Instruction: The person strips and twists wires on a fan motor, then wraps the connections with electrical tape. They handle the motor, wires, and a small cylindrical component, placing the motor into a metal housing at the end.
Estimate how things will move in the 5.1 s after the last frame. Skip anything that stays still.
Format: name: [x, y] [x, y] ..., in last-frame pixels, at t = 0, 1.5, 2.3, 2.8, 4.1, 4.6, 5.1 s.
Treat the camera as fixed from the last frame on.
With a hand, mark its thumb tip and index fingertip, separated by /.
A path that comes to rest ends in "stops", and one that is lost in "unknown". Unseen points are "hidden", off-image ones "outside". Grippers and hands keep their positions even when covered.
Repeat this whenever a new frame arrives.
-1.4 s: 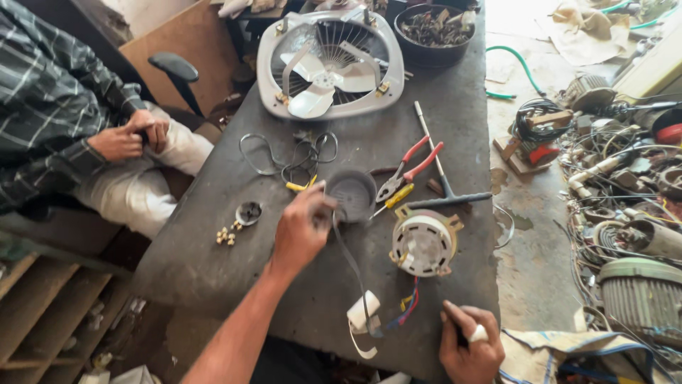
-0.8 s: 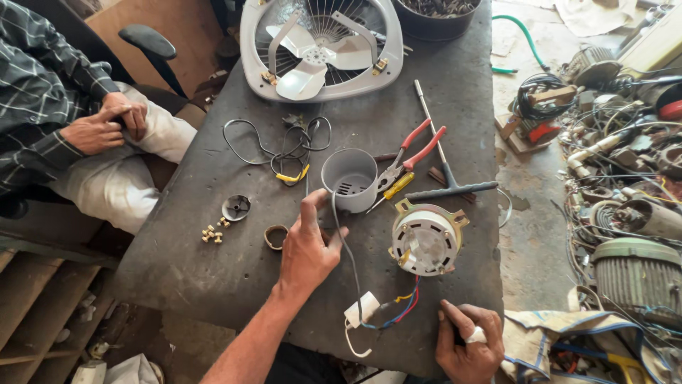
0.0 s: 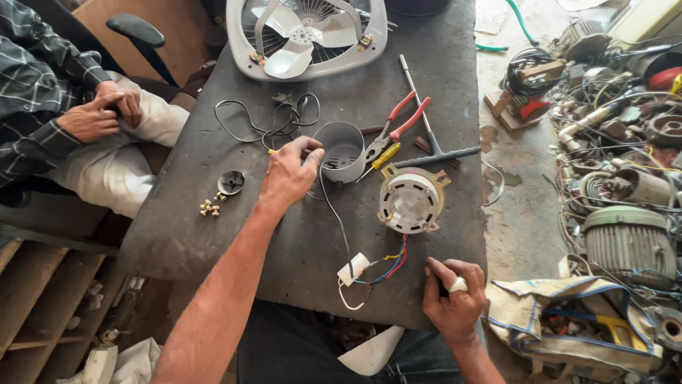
gray cup-shaped motor housing: [341, 150] [333, 195] [331, 224] [351, 219] stops
black power cord with plug: [279, 128] [276, 133] [281, 181] [281, 181] [285, 189] [286, 187] [286, 183]
roll of electrical tape: [269, 212] [269, 212] [269, 212] [238, 211] stops
left hand: [321, 151]/[319, 145] [324, 222]/[315, 211] [323, 248]/[313, 221] [253, 220]/[244, 209] [290, 283]/[315, 245] [293, 276]/[319, 238] [324, 298]/[363, 272]
right hand: [431, 269]/[431, 261] [429, 265]/[429, 258] [434, 262]/[435, 255] [434, 264]/[433, 256] [428, 270]/[427, 263] [429, 265]/[433, 254] [437, 256]/[441, 244]

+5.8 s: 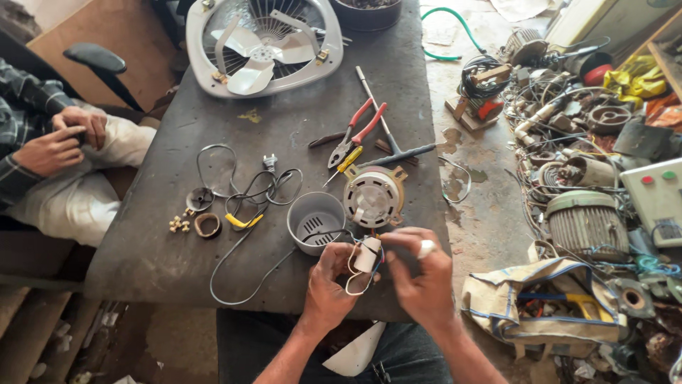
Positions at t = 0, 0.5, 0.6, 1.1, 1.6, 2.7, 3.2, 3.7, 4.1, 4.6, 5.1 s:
white cylindrical capacitor: [367, 254] [355, 242] [357, 240] [361, 241] [370, 237] [365, 221] [362, 217] [360, 217] [358, 214] [365, 213] [360, 215]
left hand: [376, 272]/[358, 252] [362, 267]/[341, 259] [357, 262]/[340, 255] [355, 269]/[354, 264] [355, 235]/[342, 214] [352, 223]/[354, 203] [343, 220]/[340, 203] [342, 222]/[342, 201] [343, 220]/[342, 195] [357, 217]/[346, 194] [341, 214]/[342, 198]
right hand: [390, 253]/[389, 237] [353, 287]/[357, 272] [369, 268]/[374, 241] [363, 259]/[375, 249] [364, 246]/[378, 235] [367, 232]/[378, 221] [360, 232]/[395, 196] [358, 231]/[391, 203] [359, 230]/[388, 216] [374, 229]/[396, 214] [403, 191]/[415, 166]

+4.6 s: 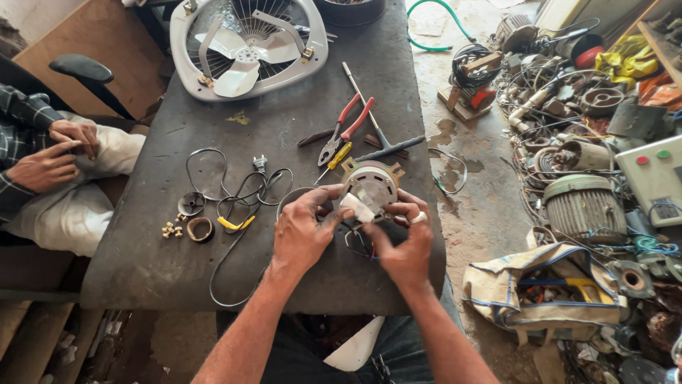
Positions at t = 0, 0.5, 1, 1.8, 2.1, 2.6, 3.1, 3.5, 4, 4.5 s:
gray cup-shaped motor housing: [291, 201] [291, 201] [291, 201] [291, 201] [291, 201] [291, 201] [291, 201] [330, 229] [325, 239] [323, 238]
round metal fan motor: [371, 189] [367, 188] [367, 190] [399, 145] [370, 133] [338, 141] [327, 167] [339, 175] [331, 197] [332, 198]
white cylindrical capacitor: [357, 208] [350, 210] [351, 210] [364, 165] [333, 160] [308, 167] [303, 197] [317, 205] hidden hidden
left hand: [349, 213]/[338, 190] [332, 211]/[332, 194] [297, 261]/[278, 236] [292, 263]/[287, 237] [297, 270]/[306, 233] [304, 253]/[307, 245] [292, 274]/[294, 222] [367, 247]/[290, 186] [354, 247]/[313, 196] [353, 247]/[311, 196]
right hand: [367, 224]/[389, 208] [395, 185]/[406, 159] [373, 198]/[382, 165] [391, 149]/[437, 115] [358, 141]/[401, 100] [326, 157]/[366, 115] [321, 189]/[341, 151] [333, 199]/[358, 159] [336, 226]/[336, 202] [344, 224]/[336, 212]

